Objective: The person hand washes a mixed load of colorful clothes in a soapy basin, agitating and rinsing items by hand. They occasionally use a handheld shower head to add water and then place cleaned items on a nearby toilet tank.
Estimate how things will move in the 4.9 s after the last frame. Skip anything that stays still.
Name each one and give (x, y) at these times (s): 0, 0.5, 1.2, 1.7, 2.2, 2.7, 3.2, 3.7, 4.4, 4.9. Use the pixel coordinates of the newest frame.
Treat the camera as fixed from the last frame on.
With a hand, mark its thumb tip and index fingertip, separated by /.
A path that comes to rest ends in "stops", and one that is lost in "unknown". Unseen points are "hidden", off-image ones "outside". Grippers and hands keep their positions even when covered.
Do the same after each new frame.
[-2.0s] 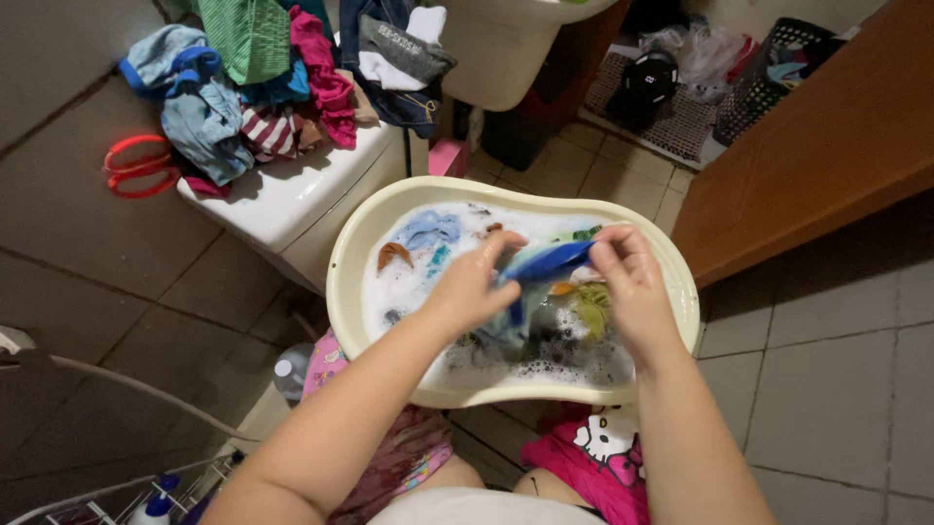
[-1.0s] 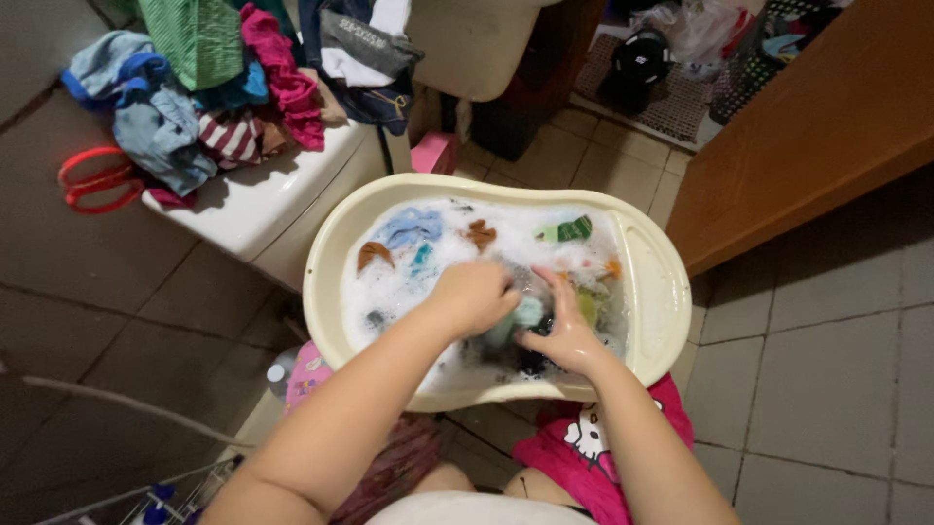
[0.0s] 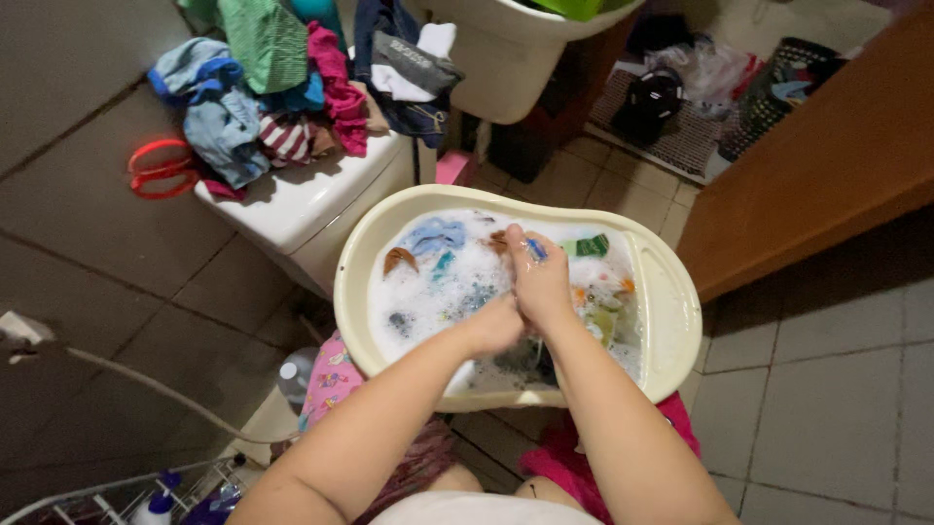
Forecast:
blue and mint striped garment: (533, 260) (422, 200) (226, 69) stops
pale mint green garment: hidden hidden (505, 307) (544, 288) (513, 316) (526, 331) (532, 322) (523, 315) (510, 303) (553, 286)
left hand: (533, 320)/(539, 314) (406, 220)/(421, 221) (454, 275)/(462, 252) (508, 273)/(500, 269) (542, 268)/(532, 262) (509, 299)/(503, 299) (485, 320)/(500, 307) (476, 313)/(499, 287) (472, 288)/(488, 272) (574, 240)/(588, 230)
right hand: (509, 235)/(506, 252) (486, 261)/(486, 234) (521, 313)/(527, 299) (601, 259)/(604, 256) (534, 319)/(555, 303) (543, 324)/(544, 314) (579, 346)/(557, 297) (567, 329)/(552, 286) (559, 316)/(539, 282) (565, 309)/(595, 222)

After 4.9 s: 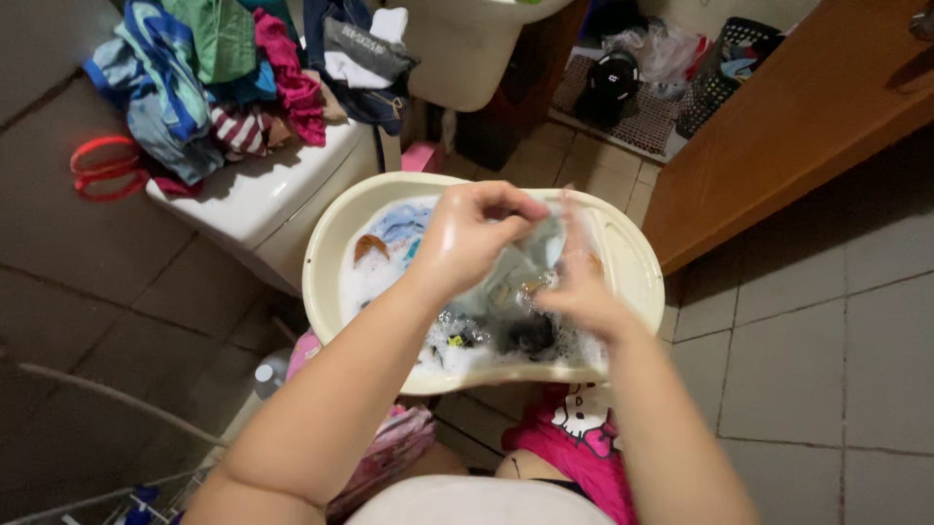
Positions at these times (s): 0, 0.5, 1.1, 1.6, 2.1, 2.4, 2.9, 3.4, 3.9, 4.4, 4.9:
pale mint green garment: (514, 270) (478, 266) (479, 249) (207, 28) (192, 39) stops
olive green garment: hidden hidden hidden hidden (546, 302) (524, 278) (512, 297) (506, 303) (495, 250) (510, 255) (498, 240)
left hand: (529, 223)/(543, 212) (450, 297)/(437, 237) (492, 292)/(496, 277) (259, 63)/(196, 20) (346, 189)/(315, 142) (500, 302)/(495, 255) (489, 297)/(492, 281) (497, 296)/(494, 295) (433, 249)/(441, 238) (496, 291)/(495, 251) (528, 261)/(505, 201)
right hand: (529, 293)/(553, 206) (494, 264)/(497, 229) (462, 215)/(462, 238) (494, 253)/(493, 237) (544, 296)/(549, 283) (549, 269)/(553, 258) (561, 296)/(567, 282) (531, 326)/(552, 285) (535, 270)/(528, 247) (528, 268)/(535, 213) (471, 285)/(473, 259)

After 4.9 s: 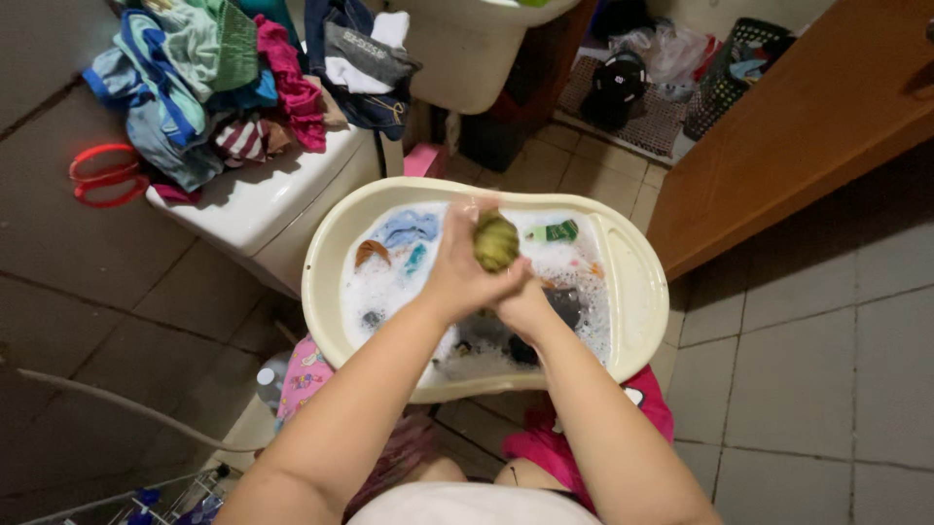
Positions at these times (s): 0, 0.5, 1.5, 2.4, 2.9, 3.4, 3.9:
olive green garment: (496, 244) (492, 245) (532, 240) (494, 252) (388, 417) (333, 127) (187, 18)
left hand: (525, 265)/(502, 205) (523, 237)/(514, 246) (519, 318)/(526, 229) (490, 313)/(479, 251) (439, 449)/(480, 398) (278, 205)/(256, 116) (170, 69)/(189, 33)
right hand: (469, 289)/(472, 263) (454, 281)/(460, 258) (499, 235)/(523, 203) (506, 242)/(493, 227) (567, 429)/(567, 418) (492, 346)/(505, 266) (537, 324)/(542, 307)

